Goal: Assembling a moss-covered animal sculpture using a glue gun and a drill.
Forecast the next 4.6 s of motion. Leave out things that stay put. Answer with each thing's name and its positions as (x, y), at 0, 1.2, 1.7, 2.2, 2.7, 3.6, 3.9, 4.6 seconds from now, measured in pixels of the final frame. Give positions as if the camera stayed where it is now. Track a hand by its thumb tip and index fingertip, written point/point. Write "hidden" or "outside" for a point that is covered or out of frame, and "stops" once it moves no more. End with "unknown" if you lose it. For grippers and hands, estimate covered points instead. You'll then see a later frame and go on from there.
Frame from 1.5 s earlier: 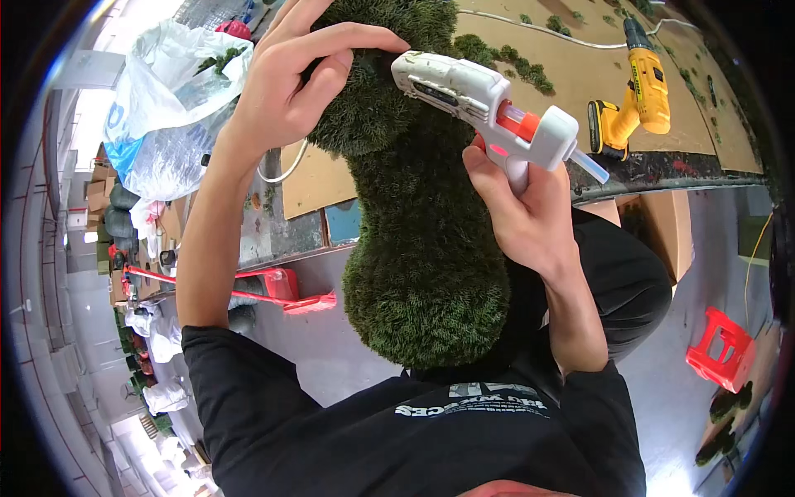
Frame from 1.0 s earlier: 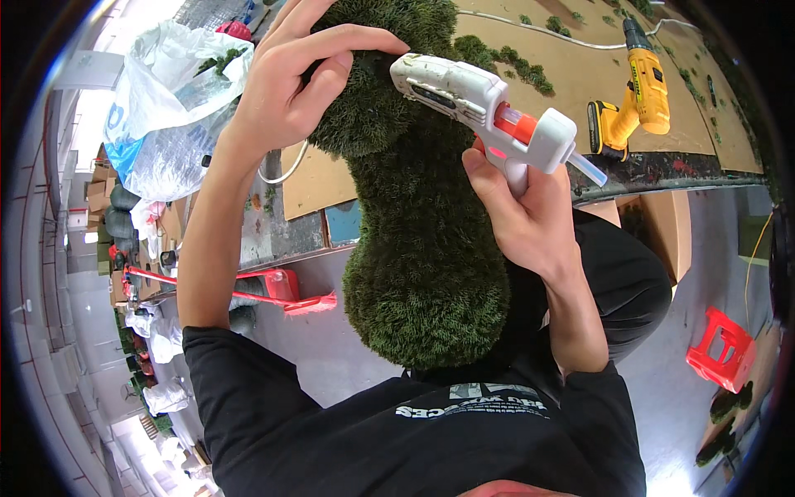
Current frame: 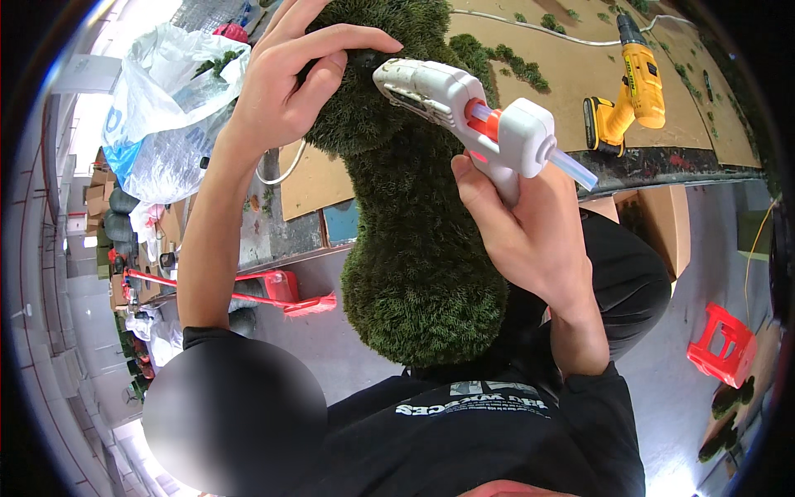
moss-covered animal sculpture: (410, 180) (451, 182) (455, 175) (454, 167) (448, 164) (421, 179) (411, 178) (407, 181)
white hot glue gun: (470, 109) (662, 132) (664, 139) stops
small green moss sprig: hidden hidden hidden (493, 57) (505, 65) (386, 60) (392, 60) (386, 56)
left hand: (333, 55)/(378, 43) (327, 45)/(370, 35) (331, 40)/(368, 37) (334, 43)/(371, 35) (324, 55)/(369, 40) (340, 60)/(372, 33) (340, 61)/(381, 30) (341, 52)/(380, 16)
right hand: (462, 172)/(469, 149) (653, 132)/(661, 147) (521, 76)/(517, 72) (502, 64)/(511, 45) (521, 66)/(493, 49) (402, 62)/(396, 53) (408, 56)/(401, 51) (403, 55)/(396, 48)

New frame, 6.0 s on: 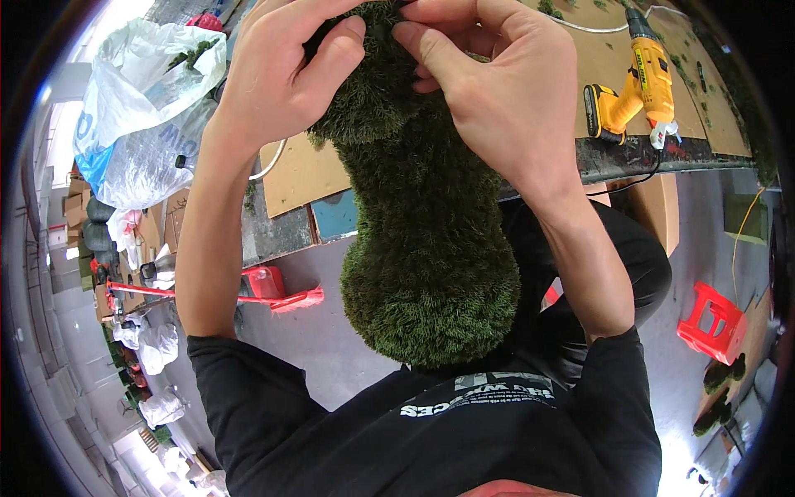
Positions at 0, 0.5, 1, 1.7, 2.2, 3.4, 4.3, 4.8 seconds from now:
moss-covered animal sculpture: (420, 174) (424, 173) (457, 171) (461, 167) (460, 165) (478, 160) (461, 175) (466, 178)
small green moss sprig: (390, 19) (377, 15) (424, 22) hidden hidden hidden hidden hidden
left hand: (341, 23)/outside (333, 29)/outside (407, 37)/outside (381, 45)/outside (388, 36)/outside (362, 32)/outside (331, 64)/(378, 56) (361, 62)/(361, 44)
right hand: (410, 26)/(407, 18) (400, 19)/(409, 15) (445, 17)/(431, 11) (409, 14)/(434, 25) (416, 25)/(447, 19) (526, 56)/(516, 68) (421, 58)/(439, 70) (420, 59)/(434, 70)

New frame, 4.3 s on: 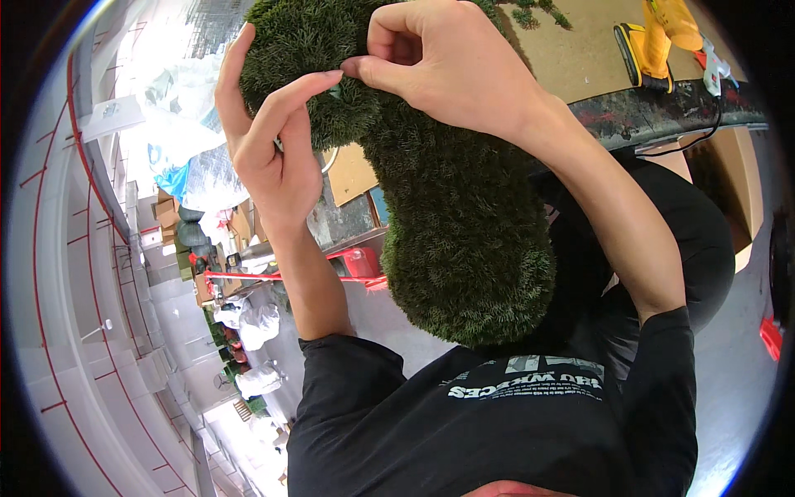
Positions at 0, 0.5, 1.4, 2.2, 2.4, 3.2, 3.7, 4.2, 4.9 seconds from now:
moss-covered animal sculpture: (447, 155) (455, 157) (458, 158) (471, 129) (443, 134) (429, 174) (427, 170) (425, 166) (421, 166)
yellow cordless drill: (661, 31) (661, 31) (661, 31) (669, 31) (680, 52) (541, 185) (546, 155) (537, 161) (532, 157)
left hand: (296, 93)/(325, 74) (319, 81)/(304, 73) (304, 87)/(331, 64) stops
right hand: (362, 60)/(394, 60) (363, 61)/(392, 61) (380, 63)/(408, 67) (634, 15)/outside (644, 28)/(645, 23) (541, 237)/(523, 174) (553, 217)/(558, 156) (544, 222)/(551, 155) (545, 221)/(551, 155)

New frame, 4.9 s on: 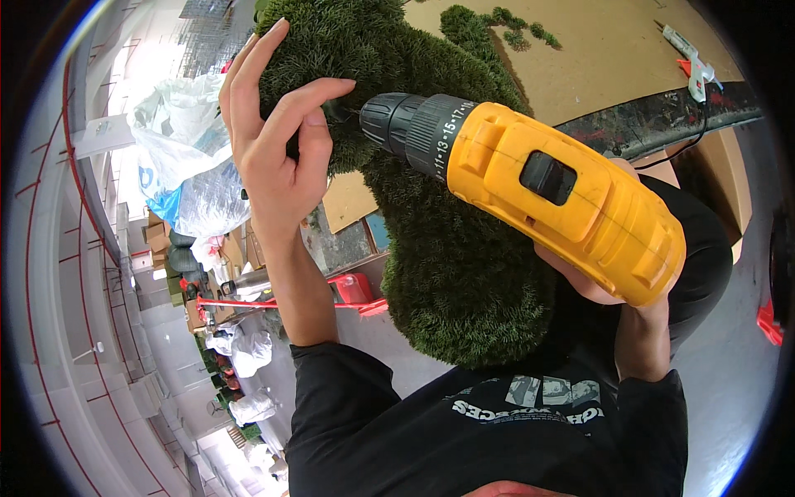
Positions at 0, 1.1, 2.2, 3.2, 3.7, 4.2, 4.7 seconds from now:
moss-covered animal sculpture: (429, 193) (407, 198) (409, 194) (448, 163) (464, 156) (458, 164) (445, 217)
yellow cordless drill: (544, 184) (521, 211) (476, 190) (687, 146) (625, 39) (636, 39) (619, 29)
left hand: (318, 99)/(339, 77) (311, 99)/(347, 71) (312, 111)/(346, 76) (306, 118)/(340, 86) (298, 103)/(331, 79) (312, 96)/(334, 77) (321, 98)/(338, 71)
right hand: (548, 243)/(555, 178) (604, 263)/(604, 217) (508, 231)/(519, 176) (654, 220)/(651, 173) (596, 1)/outside (640, 31)/(648, 30) (346, 152)/(340, 125)

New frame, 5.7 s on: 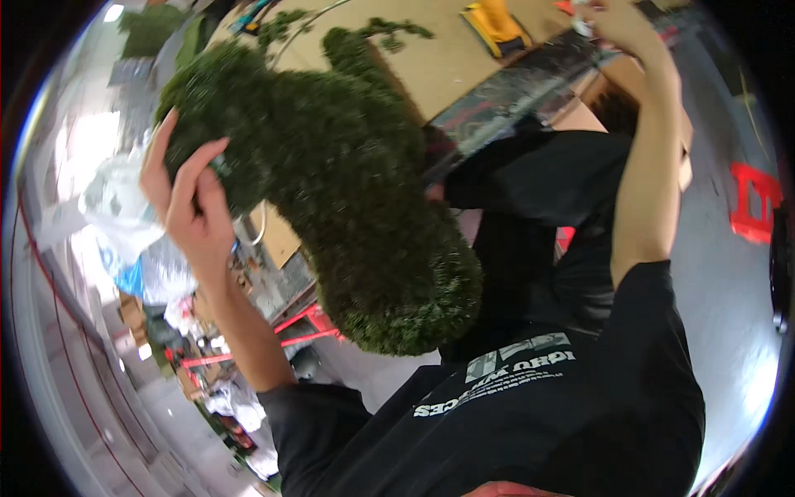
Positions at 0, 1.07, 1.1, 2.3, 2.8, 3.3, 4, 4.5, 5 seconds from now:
moss-covered animal sculpture: (352, 174) (334, 190) (329, 197) (315, 199) (317, 198) hidden hidden (320, 199) (323, 195)
white hot glue gun: (584, 17) outside (437, 36) (287, 144) (291, 137) (294, 136) (295, 143) (286, 153) (286, 157)
left hand: (205, 148)/(227, 121) (221, 145)/(235, 120) stops
right hand: (593, 12)/(603, 24) (587, 74)/(533, 14) (550, 89)/(499, 34) (363, 154)/(351, 142) (366, 153)/(355, 143) (364, 152)/(355, 141) (366, 157)/(358, 144) (359, 164)/(351, 149) (361, 178)/(351, 151)

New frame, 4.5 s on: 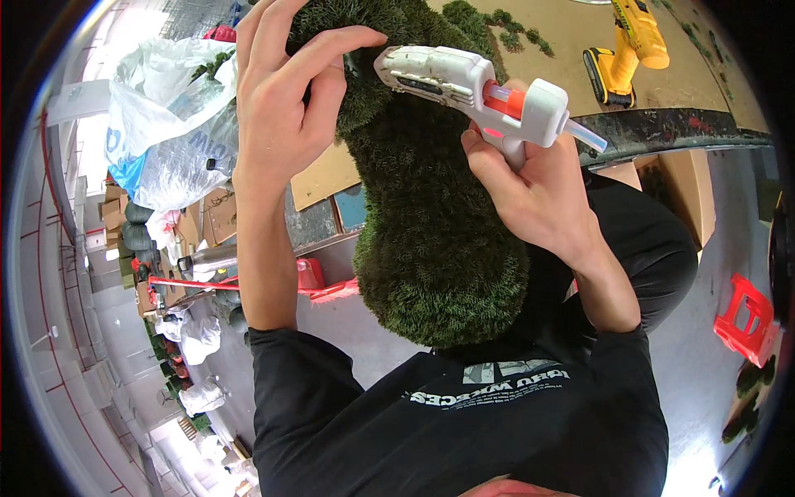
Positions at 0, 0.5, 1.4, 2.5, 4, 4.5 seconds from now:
moss-covered animal sculpture: (420, 159) (426, 157) (454, 142) (453, 142) (431, 161) (425, 161)
white hot glue gun: (478, 94) (491, 100) (595, 103) (572, 111) stops
small green moss sprig: hidden hidden hidden (522, 22) (387, 52) (380, 56)
left hand: (326, 46)/(352, 36) (333, 46)/(353, 39) (310, 57)/(357, 36) (308, 57)/(358, 37) (325, 50)/(343, 31) (325, 49)/(349, 31)
right hand: (475, 142)/(472, 124) (481, 157)/(478, 126) (571, 110)/(586, 135) (526, 31)/(534, 35) (395, 54)/(379, 41) (392, 55)/(382, 47)

